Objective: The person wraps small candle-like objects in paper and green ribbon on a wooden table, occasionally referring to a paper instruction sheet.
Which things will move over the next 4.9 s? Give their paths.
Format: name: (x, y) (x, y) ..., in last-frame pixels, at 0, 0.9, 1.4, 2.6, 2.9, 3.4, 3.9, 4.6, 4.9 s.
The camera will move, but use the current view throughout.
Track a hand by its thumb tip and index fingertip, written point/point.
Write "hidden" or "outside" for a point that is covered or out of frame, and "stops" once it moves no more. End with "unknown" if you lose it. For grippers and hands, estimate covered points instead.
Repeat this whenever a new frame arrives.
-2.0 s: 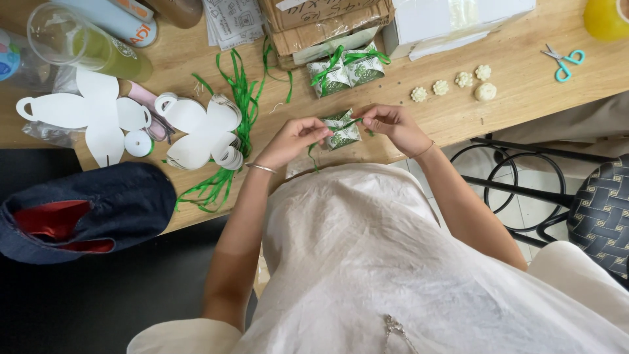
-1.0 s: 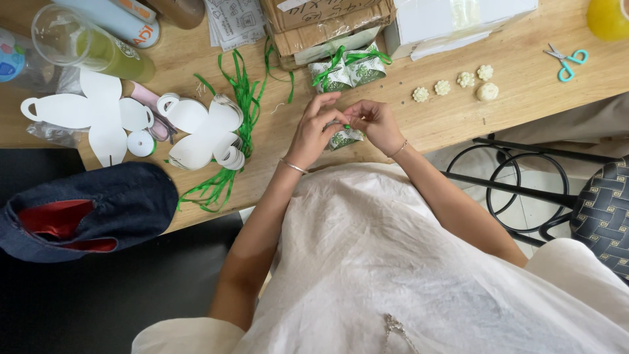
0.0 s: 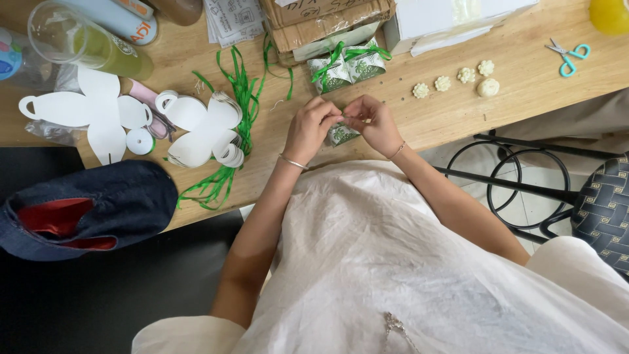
green patterned gift box with ribbon: (343, 133) (346, 122) (346, 119) (358, 126) stops
green patterned gift box with ribbon: (329, 72) (329, 72) (329, 72) (329, 72) (329, 72) (329, 72) (329, 72) (348, 56) (312, 21)
green patterned gift box with ribbon: (365, 62) (365, 62) (365, 62) (365, 62) (365, 62) (365, 62) (365, 62) (377, 32) (342, 13)
taped brown cardboard box: (328, 23) (328, 23) (328, 23) outside outside outside outside outside outside
white cardboard box: (459, 20) (459, 20) (459, 20) outside outside outside outside (491, 17) (491, 17)
left hand: (340, 117)/(336, 114) (326, 124)/(324, 127) (322, 119)/(313, 111) (297, 78)/(293, 51) (310, 69)/(308, 35) (381, 49)/(373, 1) (431, 37)/outside (338, 78)/(334, 35) (293, 32)/(292, 20)
right hand: (347, 121)/(349, 112) (374, 115)/(375, 115) (379, 106)/(379, 105) (398, 30)/outside (415, 25)/outside (495, 8)/outside outside (377, 50)/(382, 9) (349, 20)/(347, 2)

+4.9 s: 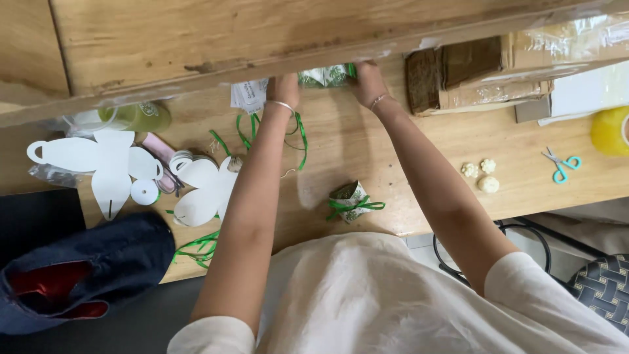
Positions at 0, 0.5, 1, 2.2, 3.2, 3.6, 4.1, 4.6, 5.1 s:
green patterned gift box with ribbon: (350, 202) (350, 202) (331, 177) (293, 59) stops
green patterned gift box with ribbon: (313, 77) (280, 35) stops
green patterned gift box with ribbon: (340, 74) (316, 37) stops
petal-shaped paper box template: (203, 187) (203, 187) (203, 187) (203, 187) (199, 175) (182, 186) (289, 184) (317, 156) (321, 146)
left hand: (294, 85)/(294, 74) (318, 126)/(303, 100) (322, 191)/(318, 158) (233, 197)/(214, 186) (221, 204)/(218, 196) (169, 180)/(167, 179) (312, 218)/(320, 215) (311, 211)/(315, 191) (266, 74)/(259, 49)
right hand: (346, 81)/(346, 65) (346, 109)/(346, 84) (340, 187)/(334, 162) (304, 135)/(297, 114) (312, 190)/(306, 186) (300, 190)/(297, 185) (321, 162)/(323, 152) (357, 156)/(361, 146) (349, 145)/(356, 122)

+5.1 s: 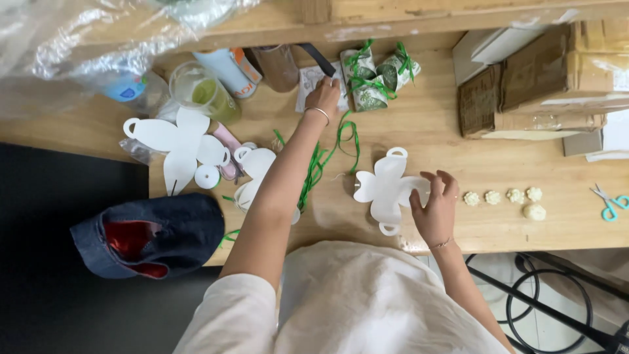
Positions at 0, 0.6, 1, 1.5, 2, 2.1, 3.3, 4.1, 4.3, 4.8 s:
petal-shaped paper box template: (390, 189) (399, 168) (400, 181) (449, 267) stops
clear bag with printed instruction sheet: (322, 87) (332, 86) (350, 89) (382, 170) (398, 192) (393, 193) (385, 194) (398, 201) (405, 214) (389, 181)
left hand: (335, 108)/(335, 84) (334, 101)/(336, 96) (344, 84)/(335, 87) (365, 169)/(365, 154) (400, 205)/(391, 184) (388, 202)/(391, 188) (377, 196)/(365, 174) (387, 207)/(379, 181) (346, 172)/(363, 168) (382, 188)/(389, 175)
right hand: (415, 192)/(427, 171) (404, 192)/(403, 180) (398, 194)/(398, 182) (379, 213)/(407, 178) (405, 200)/(397, 190) (400, 200)/(402, 185) (413, 199)/(420, 185) (404, 214)/(407, 205) (418, 206)/(423, 208) (456, 205)/(459, 180)

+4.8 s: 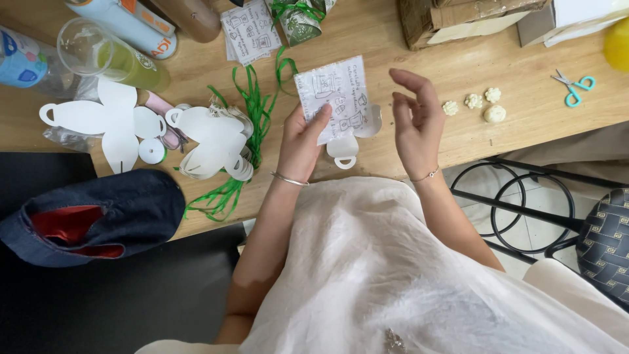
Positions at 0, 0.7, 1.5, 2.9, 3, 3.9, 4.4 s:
clear bag with printed instruction sheet: (333, 98) (344, 106) (341, 96) (346, 143) (345, 143) (352, 159) (356, 159)
left hand: (326, 107)/(333, 92) (303, 98)/(302, 83) (334, 107)/(347, 95) (348, 118)/(341, 115) (350, 122)/(342, 118) (357, 135)/(353, 122) (366, 142)/(359, 127)
right hand: (403, 103)/(398, 74) (371, 112)/(376, 102) (367, 97)/(360, 86) (371, 131)/(377, 128) (371, 126)/(369, 121) (373, 139)/(371, 135) (381, 145)/(382, 142)

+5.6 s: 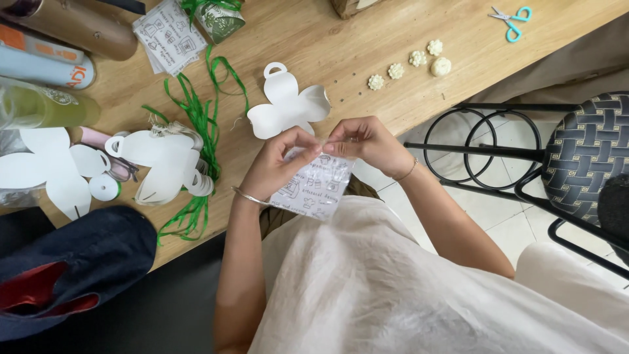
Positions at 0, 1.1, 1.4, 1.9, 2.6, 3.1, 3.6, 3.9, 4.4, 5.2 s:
clear bag with printed instruction sheet: (313, 183) (306, 167) (313, 153) (302, 160) (315, 111) (313, 120) (312, 113) (295, 104) (303, 109) (304, 113)
cream flower-shaped candle: (375, 82) (356, 75) (310, 106) (311, 137) (324, 104) (310, 113) (293, 116) (274, 117) (298, 128) (308, 136)
left hand: (318, 151)/(316, 151) (295, 136)/(291, 151) (299, 118)/(295, 136) (303, 117)/(299, 116) (259, 98)/(287, 102) (312, 129)/(307, 111) (311, 123)/(307, 105) (297, 113)/(290, 93) (282, 118)/(270, 80) (302, 132)/(220, 65)
right hand: (331, 148)/(332, 146) (360, 80)/(364, 68) (324, 107)/(309, 92) (326, 138)/(315, 126) (336, 108)/(333, 94) (325, 115)/(326, 107) (357, 91)/(316, 109) (380, 82)/(318, 102) (337, 97)/(336, 75) (330, 84)/(331, 77)

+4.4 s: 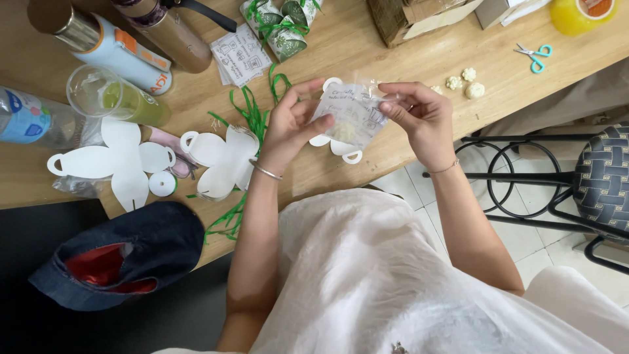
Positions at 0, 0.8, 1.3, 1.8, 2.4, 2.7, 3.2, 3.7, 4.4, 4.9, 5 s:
petal-shaped paper box template: (342, 146) (342, 146) (342, 146) (342, 146) (342, 146) (342, 146) (342, 146) (341, 120) stops
clear bag with printed instruction sheet: (351, 113) (354, 116) (360, 117) (358, 117) (364, 126) (348, 121) (356, 126) (342, 122) (340, 122) (337, 110) (339, 105)
cream flower-shaped candle: (345, 131) (356, 137) (363, 138) (359, 132) (354, 125) (352, 122) (355, 127) (347, 121) (339, 114) hidden hidden
left hand: (332, 119)/(323, 83) (352, 133)/(287, 64) (363, 150)/(359, 108) (350, 136)/(353, 118) (359, 147)/(363, 114) (358, 135)/(337, 129) (358, 144)/(346, 155) (341, 123)/(310, 72) (340, 126)/(320, 86) (340, 122)/(326, 92) (339, 119)/(328, 93)
right hand: (384, 105)/(385, 85) (380, 92)/(381, 86) (384, 94)/(393, 80) (384, 96)/(393, 95) (384, 100)/(388, 100) (403, 83)/(403, 79) (368, 117)/(360, 116) (336, 110)/(345, 104) (337, 128)/(351, 104) (348, 133)/(346, 127) (346, 123)/(344, 117)

